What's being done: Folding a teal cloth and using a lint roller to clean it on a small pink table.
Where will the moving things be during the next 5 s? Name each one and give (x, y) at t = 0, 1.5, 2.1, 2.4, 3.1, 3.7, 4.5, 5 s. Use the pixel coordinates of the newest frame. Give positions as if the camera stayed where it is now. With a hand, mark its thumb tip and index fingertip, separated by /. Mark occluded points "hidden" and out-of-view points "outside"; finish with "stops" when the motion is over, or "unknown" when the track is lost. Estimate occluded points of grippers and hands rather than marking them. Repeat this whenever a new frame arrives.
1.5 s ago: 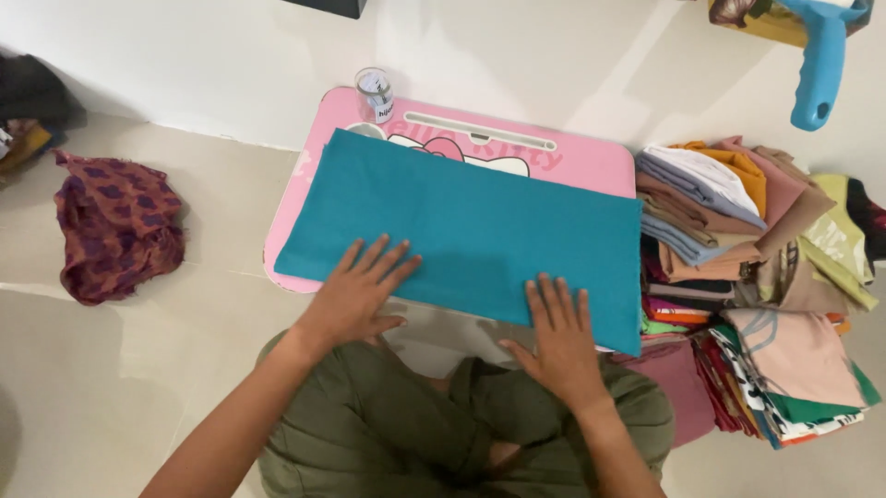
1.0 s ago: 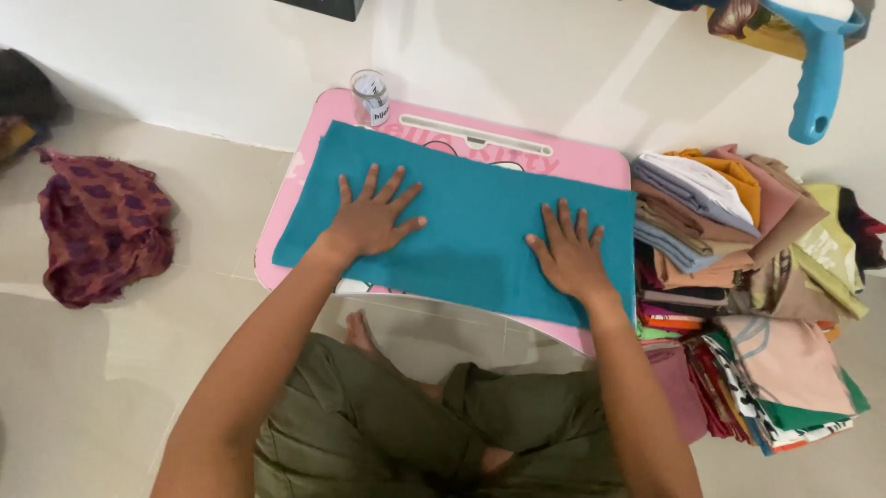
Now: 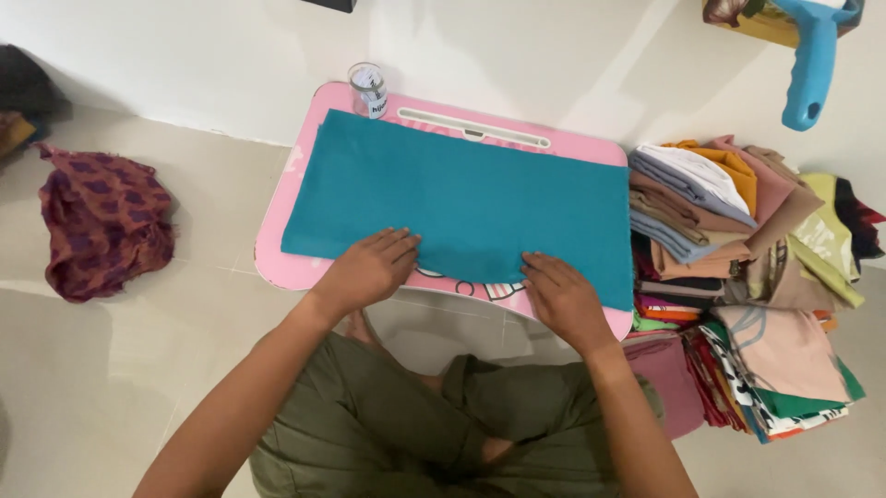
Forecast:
teal cloth: (461, 203) (469, 216) (456, 211) (451, 218) (454, 216) (443, 213) (448, 217) (450, 212)
blue lint roller: (815, 41) (815, 41) (809, 14) (823, 43) (375, 231) (535, 254) (605, 250) (584, 270)
left hand: (413, 265)/(416, 253) (340, 259)/(355, 249) (294, 248)/(279, 248) (294, 237)/(284, 232) (271, 239)/(251, 228) (405, 293)/(396, 248) (477, 324)/(476, 281) (420, 284)/(402, 258)
right hand: (523, 284)/(521, 269) (617, 315)/(608, 292) (801, 36)/(846, 18) (815, 107)/(808, 88) (405, 244)/(384, 223) (571, 269)/(552, 247) (614, 270)/(620, 250) (587, 293)/(599, 273)

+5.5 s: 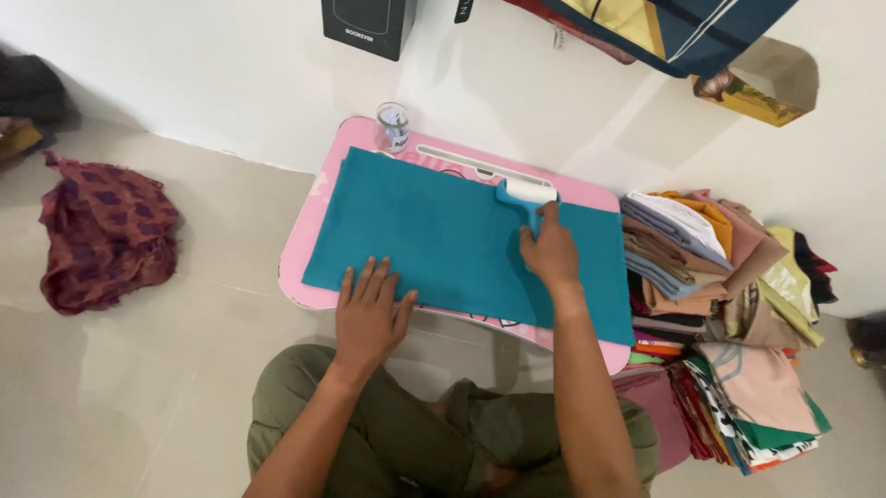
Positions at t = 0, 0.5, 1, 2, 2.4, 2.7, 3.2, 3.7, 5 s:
teal cloth: (473, 243) (470, 246) (477, 255) (469, 243) (480, 252) (485, 249) (477, 265) (475, 258) (476, 252)
blue lint roller: (532, 208) (477, 258) (420, 302) (565, 264) (799, 99) (789, 123) stops
left hand: (416, 292)/(398, 273) (373, 273)/(365, 273) (316, 265)/(327, 264) (335, 264)/(312, 249) (339, 270)/(321, 253) (338, 270)/(321, 252) (371, 196)/(377, 178) (364, 170)/(364, 164) (351, 168)/(350, 131)
right hand: (526, 231)/(539, 214) (474, 282)/(487, 262) (420, 331)/(428, 303) (598, 300)/(593, 262) (789, 130)/(821, 106) (847, 164)/(856, 154) (600, 234)/(594, 209) (605, 229)/(603, 225) (615, 225)/(631, 206)

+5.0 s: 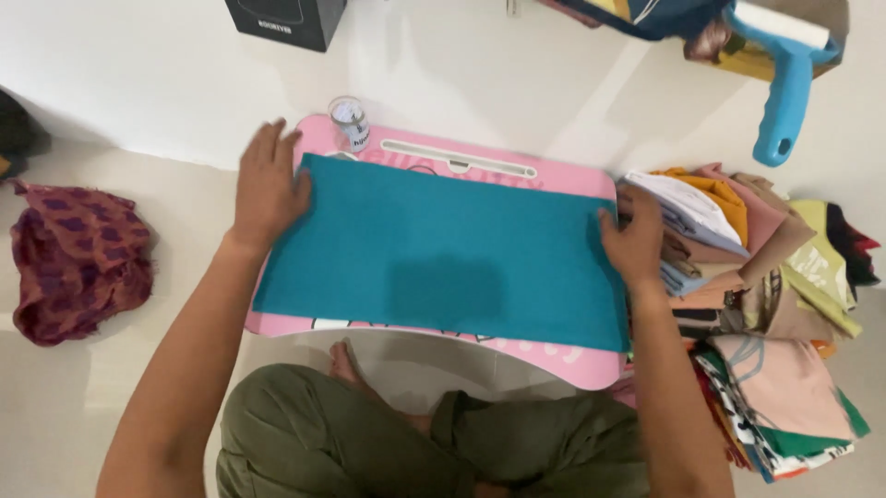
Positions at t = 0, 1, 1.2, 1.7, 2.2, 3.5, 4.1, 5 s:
teal cloth: (446, 252) (456, 286) (452, 285) (442, 279) (452, 277) (399, 271) (399, 274) (513, 253)
left hand: (307, 173)/(298, 134) (298, 351)/(298, 306) (346, 368)/(340, 309) (493, 369)/(483, 290) (458, 299)/(435, 243) (435, 301)/(436, 286) (454, 314)/(466, 329) (476, 261)/(478, 267)
right hand: (601, 212)/(617, 190) (586, 408)/(610, 346) (630, 377)/(656, 350) (604, 365)/(598, 359) (612, 369)/(597, 400) (481, 348)/(484, 303) (489, 363)/(498, 300) (588, 344)/(604, 341)

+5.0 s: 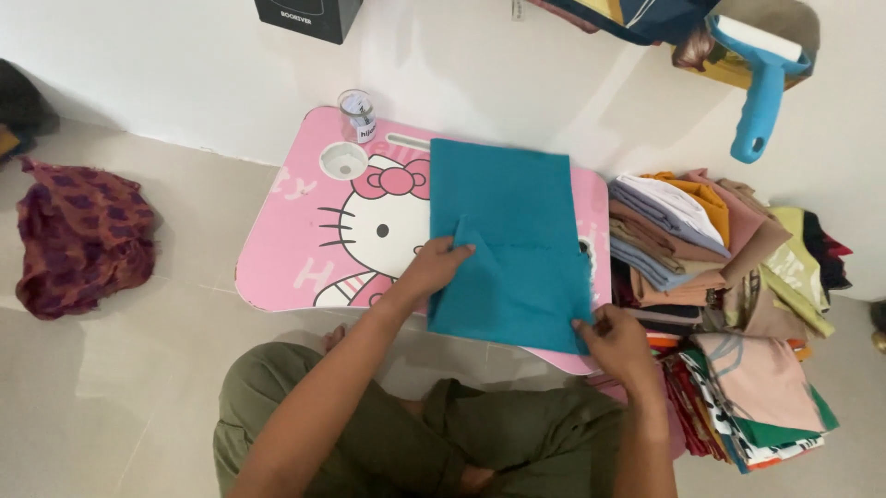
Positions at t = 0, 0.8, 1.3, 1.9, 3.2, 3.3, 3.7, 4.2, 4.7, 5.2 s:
teal cloth: (507, 242) (501, 281) (501, 252) (502, 243) (504, 246) (508, 241) (493, 240) stops
blue lint roller: (766, 77) (766, 77) (766, 77) (766, 77) (766, 77) (766, 77) (766, 77) (686, 201) (436, 241) (596, 313)
left hand: (471, 247)/(473, 254) (441, 359)/(455, 368) (428, 277)/(425, 255) (429, 276)/(435, 238) (439, 303)/(444, 263) (436, 352)/(442, 275) (408, 327)/(425, 269) (405, 334)/(418, 261) (405, 309)/(385, 228) (414, 316)/(401, 241)
right hand: (577, 330)/(592, 328) (587, 380)/(594, 377) (565, 279)/(581, 245) (557, 270)/(580, 237) (553, 320)/(568, 264) (544, 375)/(560, 294) (739, 169)/(802, 145) (709, 256)/(728, 195) (457, 258)/(454, 235) (629, 335)/(616, 313)

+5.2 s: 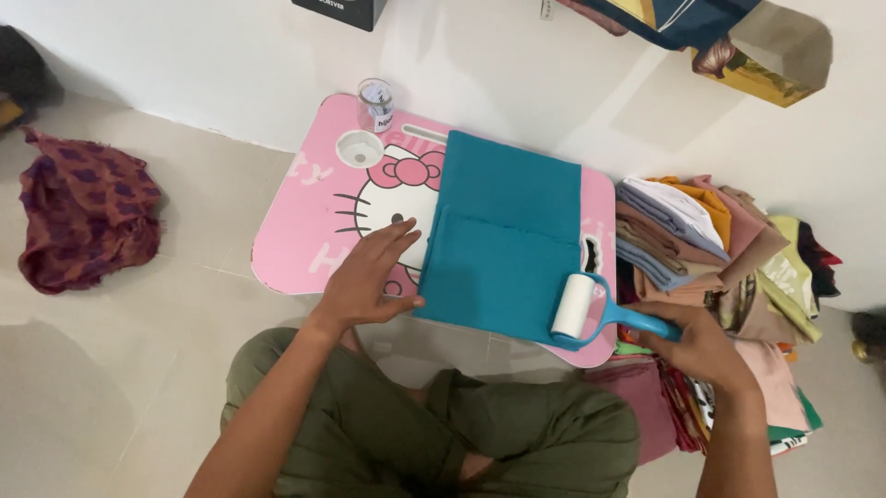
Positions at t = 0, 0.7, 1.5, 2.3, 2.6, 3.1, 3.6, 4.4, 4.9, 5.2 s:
teal cloth: (504, 235) (504, 235) (512, 242) (514, 245) (499, 278) (494, 264) (488, 249) (484, 235) (490, 239) (492, 248)
blue lint roller: (606, 313) (574, 308) (802, 81) (792, 91) stops
left hand: (430, 307)/(420, 232) (425, 300)/(422, 239) (438, 292)/(425, 265) (489, 345)/(495, 304) (489, 369)/(467, 366) (449, 196)/(454, 206) (425, 184)/(426, 180) (426, 182)/(404, 166) (425, 289)/(392, 242) (444, 317)/(421, 273)
right hand: (639, 336)/(627, 314) (609, 332)/(597, 308) (801, 124)/(847, 96) (556, 317)/(537, 300) (565, 340)/(549, 328) (536, 248)/(533, 237) (542, 191)/(550, 178) (541, 191)/(562, 165) (555, 306)/(584, 266) (574, 294)/(581, 271)

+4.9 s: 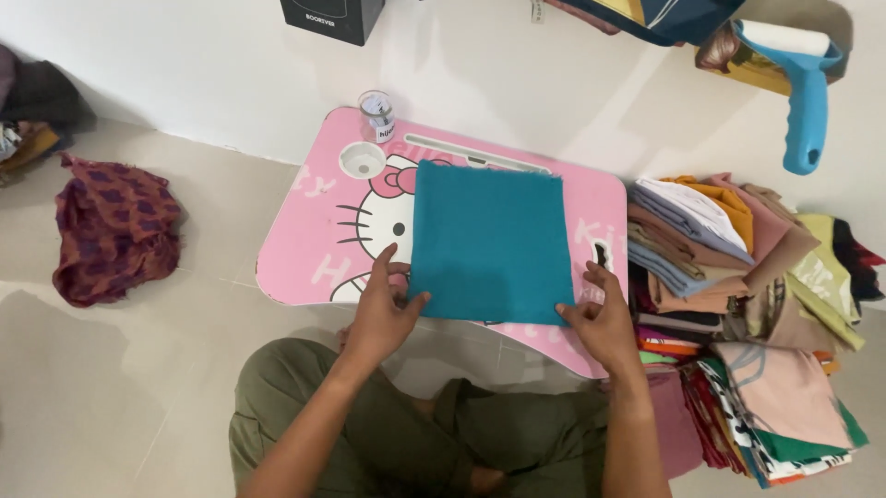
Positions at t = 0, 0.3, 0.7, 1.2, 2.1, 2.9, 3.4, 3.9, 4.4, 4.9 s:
teal cloth: (491, 242) (494, 253) (512, 259) (483, 269) (515, 237) (487, 243) stops
blue lint roller: (803, 76) (803, 76) (803, 76) (803, 76) (803, 76) (803, 76) (803, 76) (803, 76) (772, 142) (501, 279)
left hand: (423, 294)/(390, 248) (444, 323)/(419, 279) (477, 317)/(479, 253) (426, 340)/(447, 298) (457, 197)/(440, 212) (402, 256)/(410, 258) (434, 253)/(426, 218) (406, 262)/(395, 235) (417, 274)/(404, 241) (401, 288)/(392, 279)
right hand: (560, 309)/(590, 267) (580, 296)/(587, 273) (509, 325)/(520, 278) (529, 357)/(514, 318) (579, 245)/(578, 270) (584, 309)/(574, 300) (529, 244)/(562, 221) (712, 174)/(788, 144) (780, 203)/(818, 160) (530, 302)/(517, 277)

